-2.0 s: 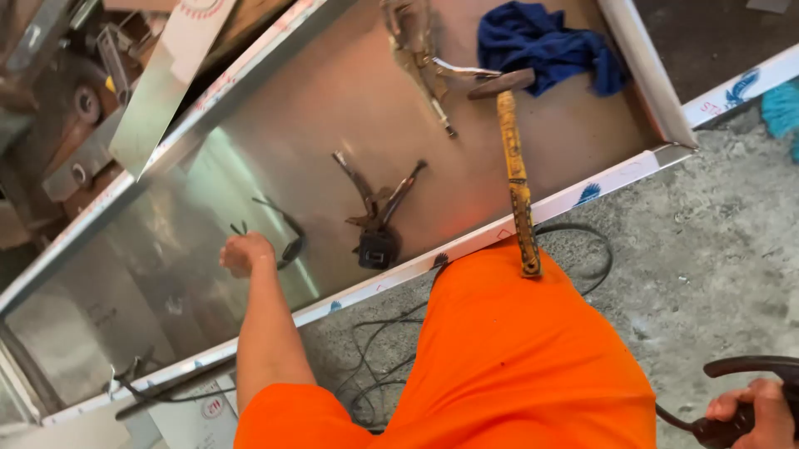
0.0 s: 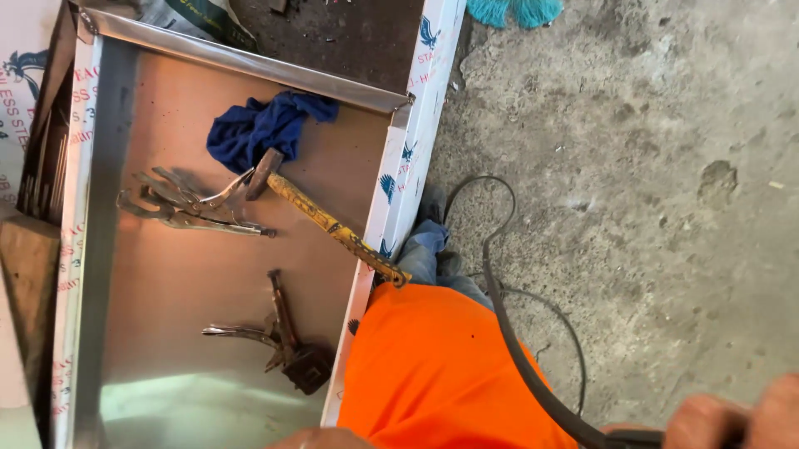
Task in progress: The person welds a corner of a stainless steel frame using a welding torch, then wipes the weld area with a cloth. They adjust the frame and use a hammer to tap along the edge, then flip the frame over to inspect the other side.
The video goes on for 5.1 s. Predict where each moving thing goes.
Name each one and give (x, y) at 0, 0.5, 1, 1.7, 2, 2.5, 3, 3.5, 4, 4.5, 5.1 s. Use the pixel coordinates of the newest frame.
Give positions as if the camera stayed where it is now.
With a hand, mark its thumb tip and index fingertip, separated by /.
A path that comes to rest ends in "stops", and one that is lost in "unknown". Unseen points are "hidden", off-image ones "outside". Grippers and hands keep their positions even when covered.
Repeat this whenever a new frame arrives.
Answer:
welding electrode holder with rod: hidden hidden (630, 211) (510, 195) (511, 207) (511, 206) (513, 206) (514, 208) (517, 209) (553, 185) (561, 197)

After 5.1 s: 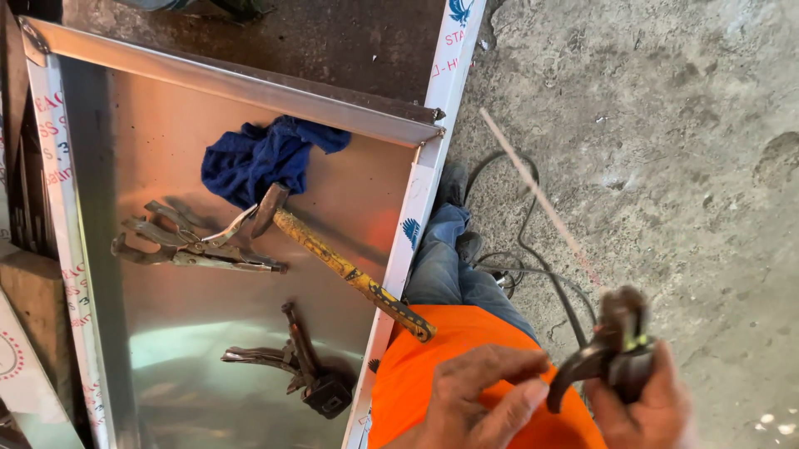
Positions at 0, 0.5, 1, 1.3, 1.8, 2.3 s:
welding electrode holder with rod: (623, 349) (590, 373) (598, 382) stops
left hand: (527, 378)/(529, 352) (523, 403)/(525, 380) (531, 405)/(529, 383) (535, 402)/(532, 389) (529, 431)/(521, 397) unknown
right hand: (600, 377)/(620, 330) (566, 398)/(595, 348) (577, 403)/(600, 351) (572, 407)/(606, 351) (573, 411)/(604, 365) (571, 409)/(601, 358)

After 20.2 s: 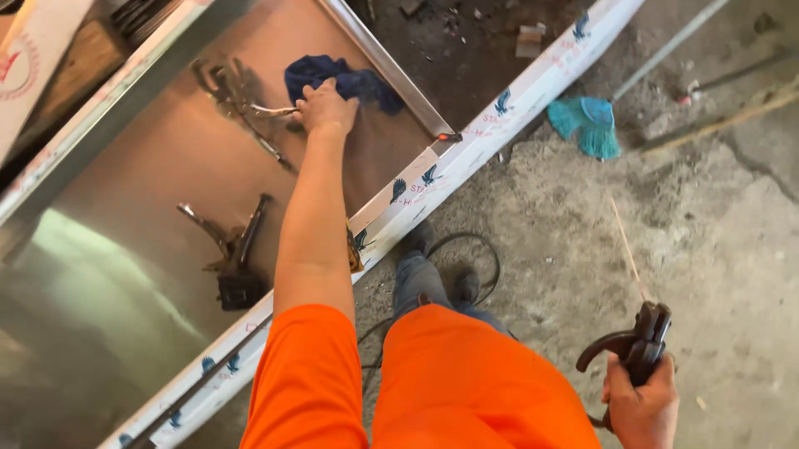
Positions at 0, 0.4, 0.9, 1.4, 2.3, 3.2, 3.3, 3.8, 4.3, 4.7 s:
welding electrode holder with rod: (644, 347) (627, 341) (637, 332) (651, 335) (652, 323) (646, 326) (646, 320) (620, 283) (486, 294) (331, 274)
blue cloth: (337, 81) (324, 58) (452, 129) (442, 121) (447, 125) (396, 86) (360, 100) (322, 95) stops
left hand: (354, 99)/(327, 74) (319, 76)/(310, 72) (469, 161)/(465, 134) (453, 137)/(447, 117) (454, 137)/(444, 121) (392, 104)/(383, 98) (359, 115)/(347, 110) (325, 264)/(326, 277) (317, 413)/(323, 425) (255, 410)/(265, 418)
right hand: (613, 355)/(627, 359) (597, 349)/(611, 357) (608, 340)/(620, 343) (621, 345)/(634, 344) (622, 333)/(637, 339) (616, 336)/(630, 340) (616, 331)/(631, 336) (596, 298)/(608, 296) (473, 313)/(481, 307) (332, 293)/(329, 281)

